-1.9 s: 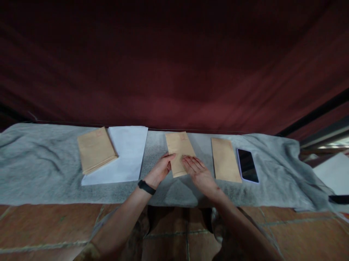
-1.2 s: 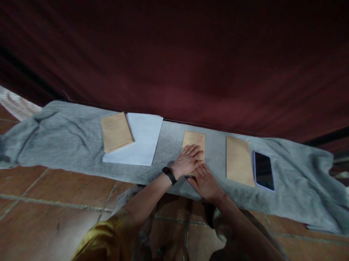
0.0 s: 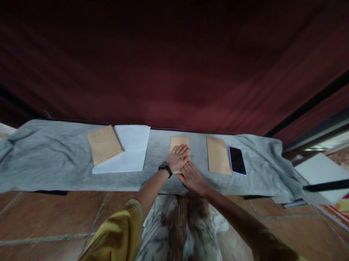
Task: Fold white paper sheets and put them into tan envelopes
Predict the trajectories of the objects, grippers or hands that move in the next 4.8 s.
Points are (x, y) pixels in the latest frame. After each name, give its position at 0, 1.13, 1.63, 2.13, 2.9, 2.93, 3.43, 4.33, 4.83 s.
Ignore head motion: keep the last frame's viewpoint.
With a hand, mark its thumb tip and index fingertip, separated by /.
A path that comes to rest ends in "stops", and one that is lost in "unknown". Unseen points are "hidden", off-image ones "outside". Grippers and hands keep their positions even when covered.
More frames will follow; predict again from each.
left hand: (189, 157)/(190, 150) (189, 159)/(190, 153) (190, 160)/(191, 153) (190, 160)/(191, 153) (188, 155)/(189, 147) (188, 155)/(188, 147) (180, 174)/(180, 162) (183, 180)/(184, 167) (181, 178)/(184, 166)
right hand: (178, 176)/(178, 165) (178, 176)/(179, 171) (178, 176)/(178, 171) (178, 176)/(178, 168) (178, 176)/(177, 166) (178, 176)/(178, 166) (181, 174)/(178, 164) (182, 158)/(184, 149) (185, 186)/(184, 173)

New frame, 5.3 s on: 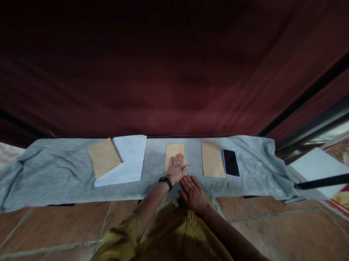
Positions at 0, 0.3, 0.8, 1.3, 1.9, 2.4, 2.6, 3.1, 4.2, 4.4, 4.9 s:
left hand: (187, 167)/(184, 156) (189, 162)/(185, 153) (187, 165)/(182, 155) (184, 167)/(179, 156) (183, 181)/(184, 170) (184, 198)/(182, 177) (184, 198)/(182, 177) (183, 196)/(181, 177) (177, 199)/(174, 176) (180, 198)/(177, 176) (185, 192)/(183, 173)
right hand: (180, 193)/(179, 180) (180, 193)/(179, 180) (180, 192)/(179, 180) (181, 192)/(179, 181) (182, 191)/(180, 182) (185, 191)/(182, 180) (188, 190)/(185, 180) (182, 190)/(180, 179) stops

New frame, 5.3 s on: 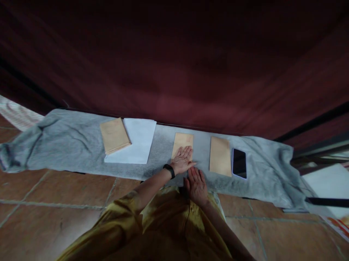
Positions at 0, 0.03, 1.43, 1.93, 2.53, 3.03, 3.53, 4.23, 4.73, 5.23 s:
tan envelope: (183, 150) (183, 150) (183, 152) (191, 147) (188, 153) (187, 152) stops
left hand: (195, 164)/(193, 150) (196, 162)/(193, 149) (178, 163)/(176, 153) (187, 164)/(186, 156) (181, 166)/(180, 158) (190, 163)/(190, 154) (197, 149)/(195, 140) (198, 159)/(196, 147) (198, 167)/(196, 155) (195, 178)/(195, 163)
right hand: (187, 180)/(188, 169) (187, 180)/(188, 169) (188, 178)/(188, 168) (192, 167)/(189, 167) (193, 174)/(187, 176) (190, 179)/(189, 169) (190, 178)/(188, 168) (191, 178)/(188, 169) stops

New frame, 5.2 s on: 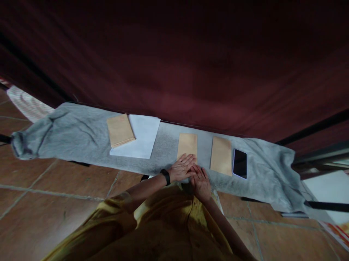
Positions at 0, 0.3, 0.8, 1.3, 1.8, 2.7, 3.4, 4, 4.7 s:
left hand: (195, 175)/(196, 161) (190, 185)/(194, 167) (189, 188)/(193, 168) (188, 187)/(192, 172) (188, 186)/(193, 170) (188, 176)/(192, 167) (199, 161)/(196, 147) (199, 162)/(197, 147) (195, 158)/(193, 146)
right hand: (192, 178)/(190, 168) (194, 179)/(191, 168) (194, 172)/(190, 164) (189, 155)/(189, 148) (189, 150)/(191, 143) (194, 175)/(191, 167) stops

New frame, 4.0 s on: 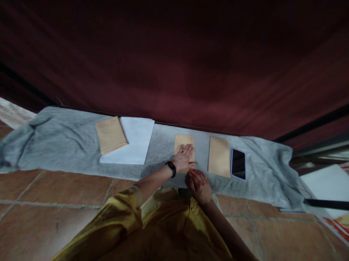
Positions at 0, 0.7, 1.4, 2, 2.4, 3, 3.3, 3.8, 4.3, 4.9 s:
left hand: (196, 164)/(194, 149) (192, 160)/(190, 148) (184, 185)/(188, 170) (184, 190)/(188, 174) (184, 190)/(187, 173) (184, 189)/(186, 173) (183, 188)/(185, 173) (182, 188)/(184, 172) (188, 168)/(187, 157) (193, 155)/(191, 145)

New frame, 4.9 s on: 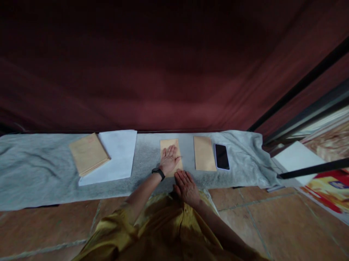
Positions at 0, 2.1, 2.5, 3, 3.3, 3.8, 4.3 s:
tan envelope: (171, 157) (206, 152) (206, 152) (205, 153) stops
left hand: (179, 158)/(177, 148) (169, 176)/(173, 172) (168, 179)/(172, 173) (167, 180)/(173, 173) (167, 180)/(173, 173) (163, 176)/(166, 169) (133, 170)/(130, 167)
right hand: (176, 186)/(175, 174) (206, 165)/(204, 170) (207, 166)/(205, 169) (205, 168)/(204, 170) (205, 168)/(203, 171) (193, 178)/(191, 175) (189, 182)/(185, 176)

